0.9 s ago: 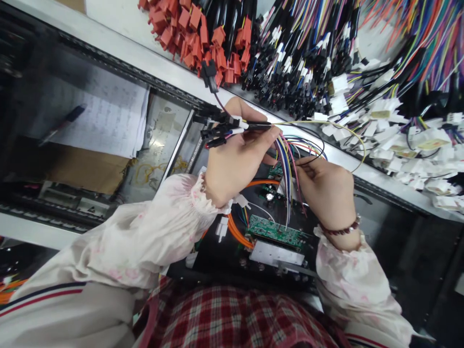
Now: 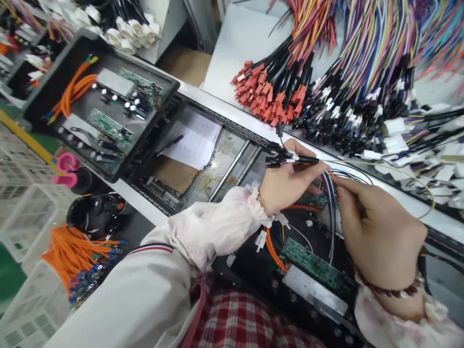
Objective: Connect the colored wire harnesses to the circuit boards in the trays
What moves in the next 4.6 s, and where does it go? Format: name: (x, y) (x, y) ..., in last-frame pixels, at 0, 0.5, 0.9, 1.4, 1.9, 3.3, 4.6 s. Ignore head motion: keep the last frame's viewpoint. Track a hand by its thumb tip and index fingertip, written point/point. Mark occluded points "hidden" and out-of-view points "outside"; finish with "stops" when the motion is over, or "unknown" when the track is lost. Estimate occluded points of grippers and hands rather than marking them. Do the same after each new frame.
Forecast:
multicolored wire harness with black connectors: (316, 164) (317, 163) (314, 157) (311, 156) (317, 158) (310, 156) (318, 161)
left hand: (333, 164)/(317, 166) (337, 166)/(317, 166) (333, 160)/(308, 156) (336, 159)/(307, 155) (335, 158)/(304, 154) (331, 156)/(308, 157) (344, 158)/(312, 160)
right hand: (340, 190)/(333, 179) (348, 191)/(341, 184) (396, 230)/(393, 228) (369, 209)/(369, 209) (353, 221)/(358, 222) (353, 201)/(350, 199) (342, 188)/(336, 171)

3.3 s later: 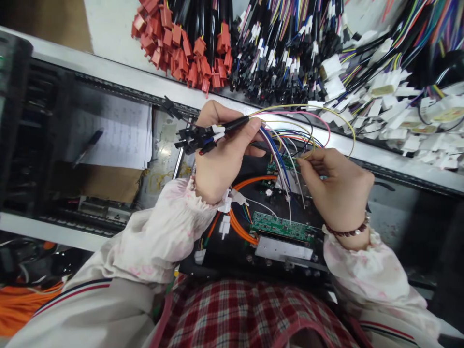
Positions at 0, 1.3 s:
left hand: (267, 117)/(243, 124) (276, 116)/(247, 127)
right hand: (302, 162)/(300, 161) (288, 151)/(279, 134)

